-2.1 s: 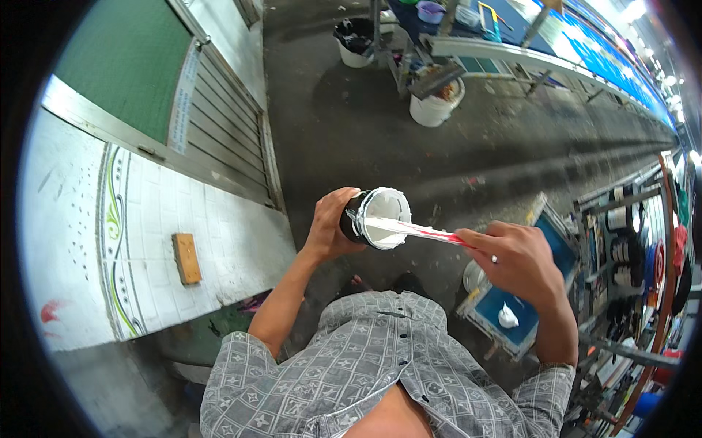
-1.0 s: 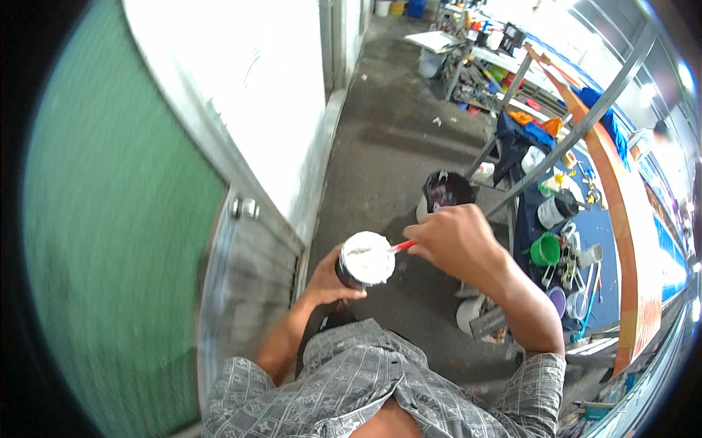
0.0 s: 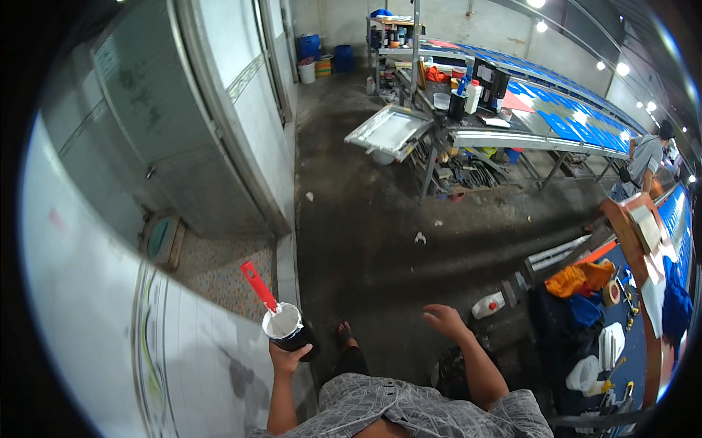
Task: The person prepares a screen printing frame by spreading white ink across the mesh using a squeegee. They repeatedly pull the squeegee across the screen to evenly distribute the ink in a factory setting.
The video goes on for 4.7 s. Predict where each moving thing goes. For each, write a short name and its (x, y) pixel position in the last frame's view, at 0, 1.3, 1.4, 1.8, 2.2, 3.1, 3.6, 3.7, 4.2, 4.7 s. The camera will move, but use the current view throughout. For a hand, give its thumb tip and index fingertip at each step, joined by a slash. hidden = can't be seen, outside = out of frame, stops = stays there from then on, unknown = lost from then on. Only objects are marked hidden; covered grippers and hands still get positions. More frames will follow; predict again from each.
black tub of white ink: (290, 330) (437, 63) (445, 72) (440, 70) (459, 53) hidden hidden hidden hidden hidden
red spatula: (264, 293) (434, 49) (444, 58) (440, 56) (458, 43) hidden hidden hidden hidden hidden
left hand: (311, 347)/(290, 324) (446, 71)/(439, 66) (451, 80)/(442, 73) (445, 78)/(434, 70) (441, 58)/(443, 60) (473, 410)/(481, 418) outside outside unknown
right hand: (425, 315)/(426, 308) (463, 227)/(462, 233) (467, 226)/(466, 232) (456, 217)/(455, 225) (401, 264)/(396, 267) (329, 398)/(330, 394) outside outside unknown

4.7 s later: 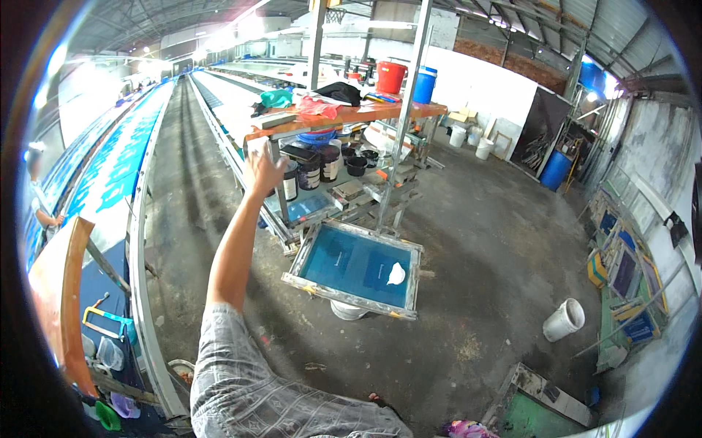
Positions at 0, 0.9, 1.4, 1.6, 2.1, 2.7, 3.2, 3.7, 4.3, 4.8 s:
screen printing frame with blue mesh: (356, 267) (356, 267) (356, 267) (355, 277) (344, 281) (306, 356) (231, 285) (199, 201) (205, 141) (218, 119)
squeegee with green blade: (276, 119) (356, 218) (384, 284) (376, 319) (370, 327) (325, 411) (223, 339) (182, 242) (180, 163) (194, 132)
left hand: (286, 160)/(263, 139) (370, 255)/(366, 213) (379, 288)/(376, 296) (372, 320)/(373, 327) (362, 330)/(365, 331) (315, 419)/(322, 414) (208, 340)/(221, 339) (174, 242)/(183, 242) (173, 162)/(180, 163) (190, 130)/(194, 134)
right hand: (446, 426)/(442, 428) (383, 217)/(371, 226) (393, 270)/(384, 272) (385, 232)/(384, 226) (377, 246)/(380, 246) (307, 304)/(310, 304) (235, 238)/(240, 241) (212, 163)/(216, 166) (228, 124)/(232, 124) (237, 107)/(239, 108)

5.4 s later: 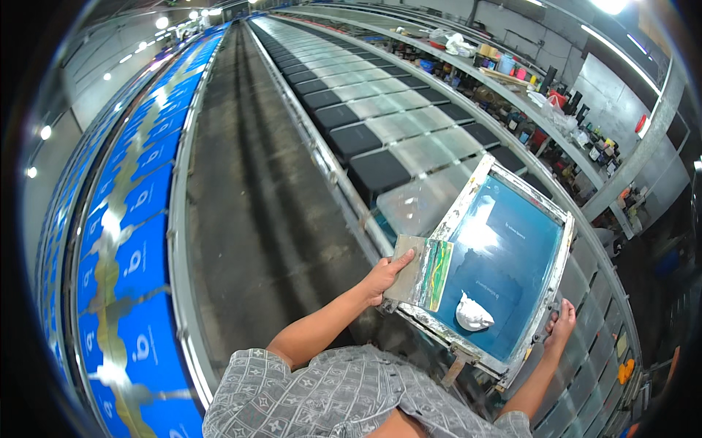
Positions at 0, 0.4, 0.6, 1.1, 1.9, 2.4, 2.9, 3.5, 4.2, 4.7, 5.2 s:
screen printing frame with blue mesh: (490, 268) (439, 178) (417, 168) (405, 163) (400, 170) stops
squeegee with green blade: (419, 273) (378, 160) (356, 150) (350, 135) (353, 149) (341, 167) (353, 191) (336, 257) (345, 183) (342, 163) (357, 170)
left hand: (412, 250)/(420, 262) (376, 143)/(383, 156) (354, 136)/(360, 147) (345, 122)/(353, 135) (353, 135)/(358, 148) (346, 165)/(350, 179) (362, 173)/(365, 193) (346, 235)/(355, 250) (329, 186)/(336, 186) (331, 156)/(345, 153) (343, 167)/(358, 166)
right hand: (566, 302)/(563, 303) (493, 222)/(497, 222) (459, 215)/(464, 215) (441, 210)/(445, 212) (411, 167)/(409, 170) (373, 167)/(364, 169) (352, 203)/(360, 200) (347, 283)/(353, 285) (358, 216)/(360, 218) (437, 210)/(442, 216) (438, 208)/(435, 218)

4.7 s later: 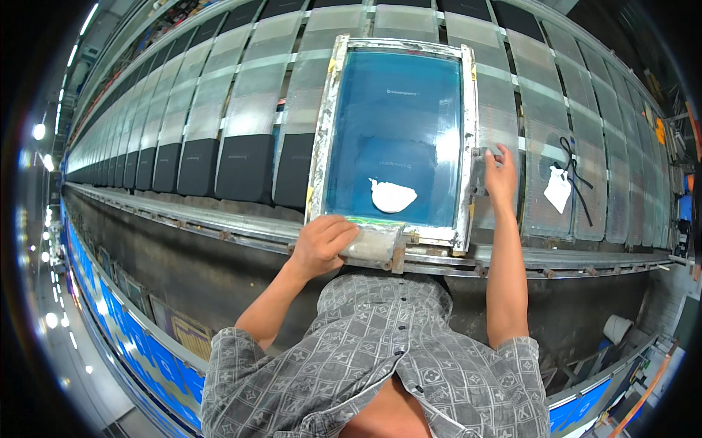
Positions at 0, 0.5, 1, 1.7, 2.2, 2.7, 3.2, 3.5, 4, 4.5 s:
squeegee with green blade: (371, 243) (385, 219) (394, 194) (390, 195) (400, 159) (395, 207) (398, 148) (400, 137) (395, 203) (404, 148)
left hand: (341, 246)/(356, 230) (365, 233)/(381, 215) (369, 199)/(388, 186) (383, 204)/(384, 192) (382, 163)/(393, 155) (372, 215)/(384, 202) (386, 154)/(384, 145) (391, 145)/(390, 136) (382, 202)/(387, 196) (387, 153)/(394, 147)
right hand: (489, 151)/(493, 148) (484, 144)/(485, 154) (482, 143)/(485, 151) (482, 142)/(483, 150) (484, 144)/(486, 151) (486, 146)/(485, 153) (422, 137)/(426, 131) (412, 143)/(417, 138) (409, 205)/(409, 194) (484, 145)/(484, 157)

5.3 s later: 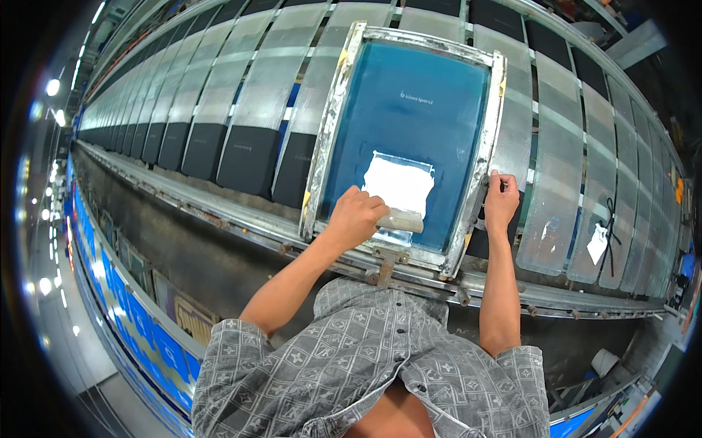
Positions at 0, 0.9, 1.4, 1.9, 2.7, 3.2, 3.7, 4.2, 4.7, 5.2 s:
screen printing frame with blue mesh: (407, 145) (403, 145) (406, 149) (351, 127) (332, 126) (332, 126) (323, 129) (330, 132) stops
squeegee with green blade: (395, 219) (401, 183) (408, 164) (321, 205) (285, 187) (287, 186) (298, 197) (320, 141) (305, 203) (323, 148)
left hand: (370, 220)/(385, 211) (389, 183)/(391, 181) (390, 166)/(396, 159) (302, 214)/(316, 201) (275, 192)/(283, 180) (276, 190)/(287, 176) (284, 200)/(293, 188) (309, 146)/(314, 136) (291, 199)/(299, 195) (310, 151)/(314, 144)
right hand: (496, 170)/(495, 182) (414, 190)/(419, 185) (489, 176)/(493, 182) (432, 153)/(436, 157) (412, 174)/(424, 168) (444, 264)/(447, 258) (402, 145)/(405, 151) (403, 148)/(409, 155) stops

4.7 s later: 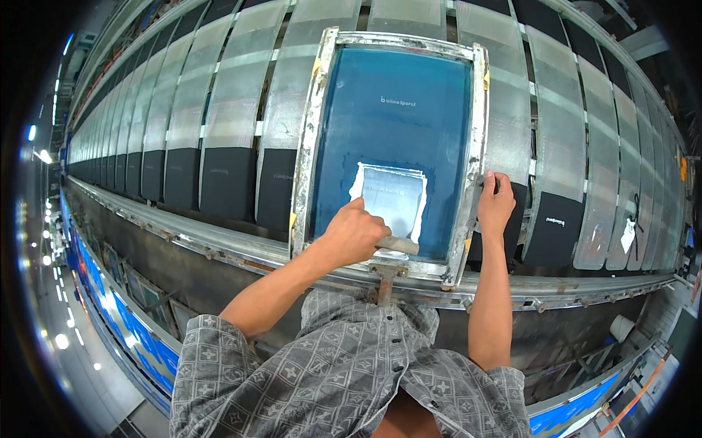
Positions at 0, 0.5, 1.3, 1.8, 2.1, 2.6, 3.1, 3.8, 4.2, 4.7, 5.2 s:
screen printing frame with blue mesh: (392, 151) (392, 153) (306, 141) (308, 144) (309, 143) (310, 144) (270, 138) (247, 142) (247, 142) (247, 143) (197, 136)
squeegee with green blade: (389, 243) (401, 176) (294, 216) (297, 156) (295, 209) (301, 175) (256, 208) (227, 152) (223, 200) (227, 186) (184, 193)
left hand: (371, 240)/(380, 235) (386, 180)/(389, 172) (283, 219)/(290, 210) (286, 162)/(289, 150) (282, 210)/(287, 205) (291, 180)/(294, 171) (243, 211)/(251, 201) (220, 156)/(220, 149) (217, 200)/(216, 197) (219, 185)/(220, 185) (179, 195)/(181, 190)
right hand: (492, 170)/(492, 176) (490, 171)/(491, 176) (401, 153)/(404, 157) (392, 153)/(398, 157) (394, 154)/(400, 159) (394, 154)/(401, 157) (356, 142)/(362, 146) (299, 144)/(310, 146) (301, 145)/(311, 146) (302, 145)/(312, 146) (232, 143)/(239, 141)

